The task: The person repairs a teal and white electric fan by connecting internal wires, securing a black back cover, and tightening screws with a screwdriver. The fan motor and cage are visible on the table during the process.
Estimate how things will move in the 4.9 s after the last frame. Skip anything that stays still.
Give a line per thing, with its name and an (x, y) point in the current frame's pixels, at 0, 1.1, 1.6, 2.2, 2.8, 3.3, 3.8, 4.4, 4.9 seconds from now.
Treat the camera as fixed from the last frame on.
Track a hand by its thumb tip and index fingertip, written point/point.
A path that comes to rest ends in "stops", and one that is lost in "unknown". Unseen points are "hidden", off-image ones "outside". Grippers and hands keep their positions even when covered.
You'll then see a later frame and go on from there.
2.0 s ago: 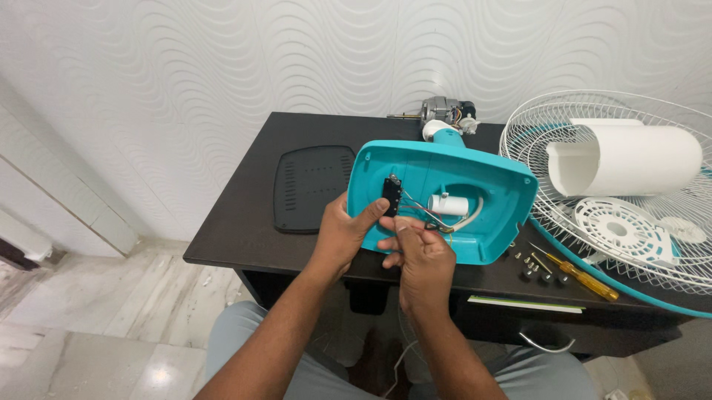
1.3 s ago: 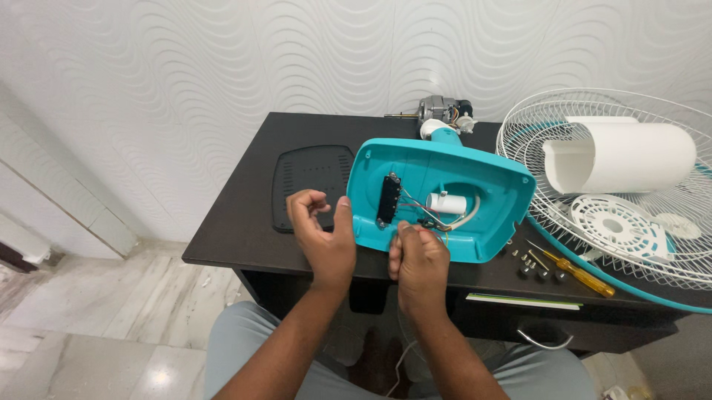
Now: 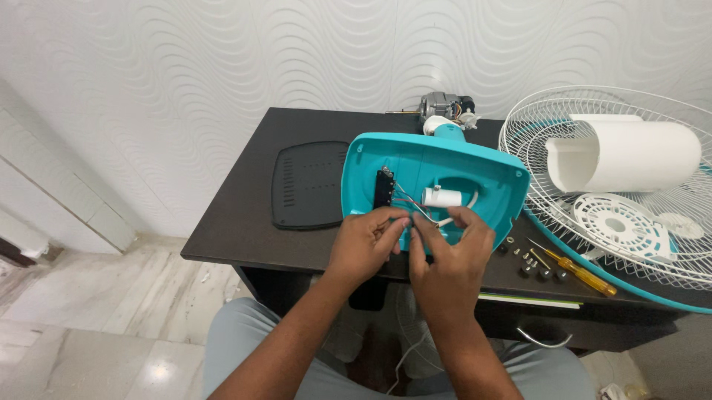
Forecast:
white power cord: (423, 336) (426, 322) (425, 321) (420, 320) (411, 314) (412, 314) (412, 315) (411, 320) (410, 314)
left hand: (405, 224)/(409, 218) (405, 220)/(409, 220) (403, 217)/(399, 231) (353, 198)/(339, 195) (387, 205)/(372, 182) (388, 205)/(373, 188) stops
right hand: (412, 234)/(419, 216) (416, 235)/(419, 224) (415, 240)/(421, 229) (408, 235)/(413, 229) (404, 223)/(409, 228) (403, 222)/(409, 231) (400, 220)/(407, 230) (400, 217)/(409, 230) (402, 213)/(408, 214)

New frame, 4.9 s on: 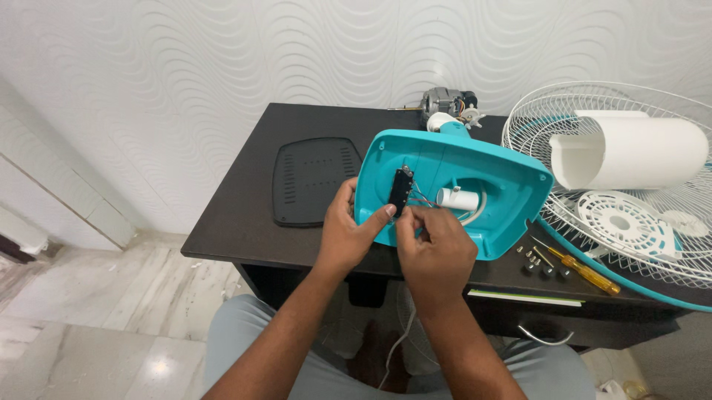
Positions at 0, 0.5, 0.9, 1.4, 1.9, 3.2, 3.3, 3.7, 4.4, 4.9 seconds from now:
white power cord: (413, 314) (414, 307) (417, 300) (415, 301) (412, 303) (408, 308) (410, 314) (416, 308) (419, 311) (423, 305)
right hand: (405, 211)/(412, 212) (405, 212)/(416, 194) (405, 210)/(408, 196) (404, 211)/(407, 198) (404, 211)/(405, 203) (409, 213)/(417, 213) (410, 213)/(417, 213) (409, 217)/(421, 209) (413, 211)/(415, 214) (412, 212)/(412, 212)

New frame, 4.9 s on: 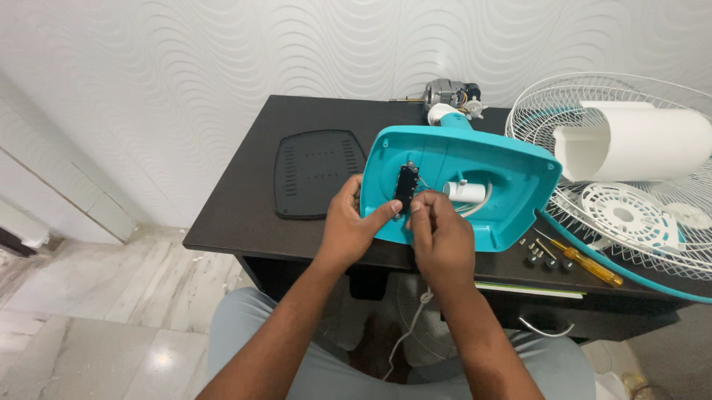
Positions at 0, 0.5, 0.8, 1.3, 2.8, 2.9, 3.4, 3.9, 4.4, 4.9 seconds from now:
teal fan base with motor: (459, 187) (460, 185) (453, 180) (536, 184) stops
black base cover: (319, 173) (319, 173) (319, 173) (319, 173) (273, 201) (303, 194) (431, 195) (429, 194) (416, 189) (412, 186)
white power cord: (426, 297) (422, 300) (429, 299) (434, 304) (434, 304) (434, 304) (434, 304) (434, 304) (433, 312) (457, 268)
left hand: (398, 205)/(383, 187) (397, 204)/(382, 186) (389, 194)/(371, 173) (350, 200)/(328, 178) (182, 225)/(177, 215) (205, 206)/(212, 181) (352, 187)/(340, 167) (352, 182)/(349, 174) (343, 180)/(351, 180) (342, 180)/(351, 181)
right hand: (414, 204)/(414, 204) (412, 209)/(418, 201) (442, 216)/(450, 211) (451, 218)/(450, 238) (459, 232)/(460, 211) (460, 240)/(474, 201) (501, 235)/(522, 218) (488, 234)/(528, 211) (437, 277)/(501, 240) (458, 276)/(474, 266)

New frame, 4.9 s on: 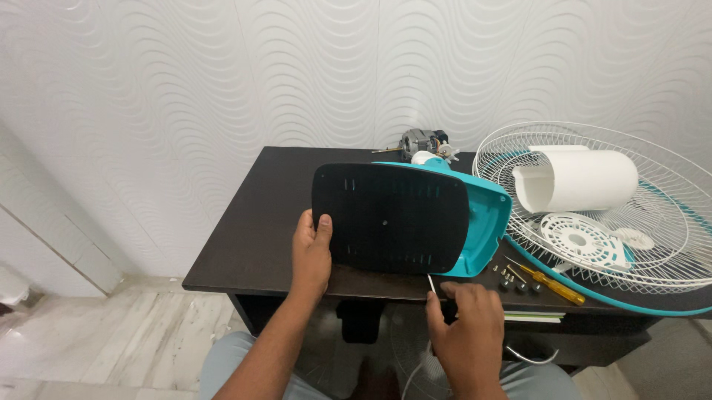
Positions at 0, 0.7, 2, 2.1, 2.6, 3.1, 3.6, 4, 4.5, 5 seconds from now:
teal fan base with motor: (482, 217) (482, 217) (482, 217) (482, 217) (482, 217) (482, 217) (430, 178) (427, 178) (416, 176) (407, 172)
black base cover: (389, 219) (390, 216) (393, 233) (392, 233) (391, 230) (391, 226) (397, 230) (388, 230) (378, 225) (373, 222)
white power cord: (432, 291) (432, 314) (455, 298) (455, 298) (457, 292) (492, 251) (477, 251) (474, 240) (466, 323) (443, 338)
left hand: (328, 215)/(336, 216) (331, 214)/(337, 216) (328, 218)/(339, 221) (328, 218)/(339, 221) (326, 216)/(337, 220) (327, 217)/(337, 222) (334, 210)/(336, 198) (323, 213)/(330, 204) (318, 210)/(320, 204) (308, 207)/(317, 206)
right hand: (432, 298)/(445, 288) (428, 316)/(431, 317) (485, 253)/(483, 248) (483, 265)/(481, 253) (453, 299)/(481, 253) (494, 246)/(492, 237) (481, 238)/(479, 219) (474, 241)/(474, 219) (462, 234)/(462, 224) (455, 235)/(451, 228)

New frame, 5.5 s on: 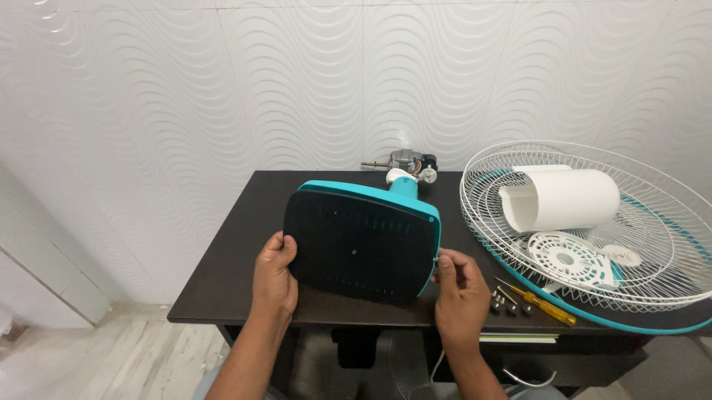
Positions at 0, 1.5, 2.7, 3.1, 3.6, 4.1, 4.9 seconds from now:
teal fan base with motor: (395, 199) (392, 197) (384, 189) (377, 188) (376, 190) stops
black base cover: (358, 247) (357, 245) (366, 243) stops
left hand: (292, 234)/(301, 234) (294, 227)/(299, 214) (300, 231)/(295, 217) (302, 234)/(296, 229) (301, 231)/(296, 218) stops
right hand: (442, 257)/(436, 255) (432, 259)/(432, 251) (426, 261)/(437, 254) (435, 256)/(443, 245) (425, 263)/(451, 246) (427, 264)/(444, 245) (436, 263)/(448, 247)

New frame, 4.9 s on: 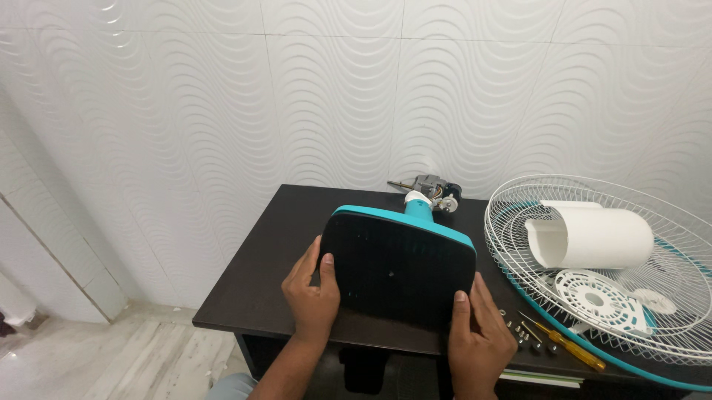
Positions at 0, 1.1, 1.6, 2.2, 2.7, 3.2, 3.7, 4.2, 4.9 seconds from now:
white power cord: hidden (473, 290) (474, 290) (475, 290) (474, 298) (473, 294) (456, 393) stops
left hand: (328, 254)/(322, 237) (338, 247)/(331, 233) (341, 253)/(328, 227) (335, 252)/(328, 227) (334, 252)/(327, 227) (335, 253)/(325, 227) (334, 252)/(324, 228) (337, 250)/(323, 226) (337, 286)/(328, 228)
right hand: (462, 293)/(474, 278) (461, 294)/(466, 304) (464, 292)/(468, 301) (463, 297)/(470, 300) (462, 305)/(466, 309) (463, 297)/(470, 299) (464, 295)/(471, 295) (466, 295)/(472, 298) (469, 291)/(474, 301)

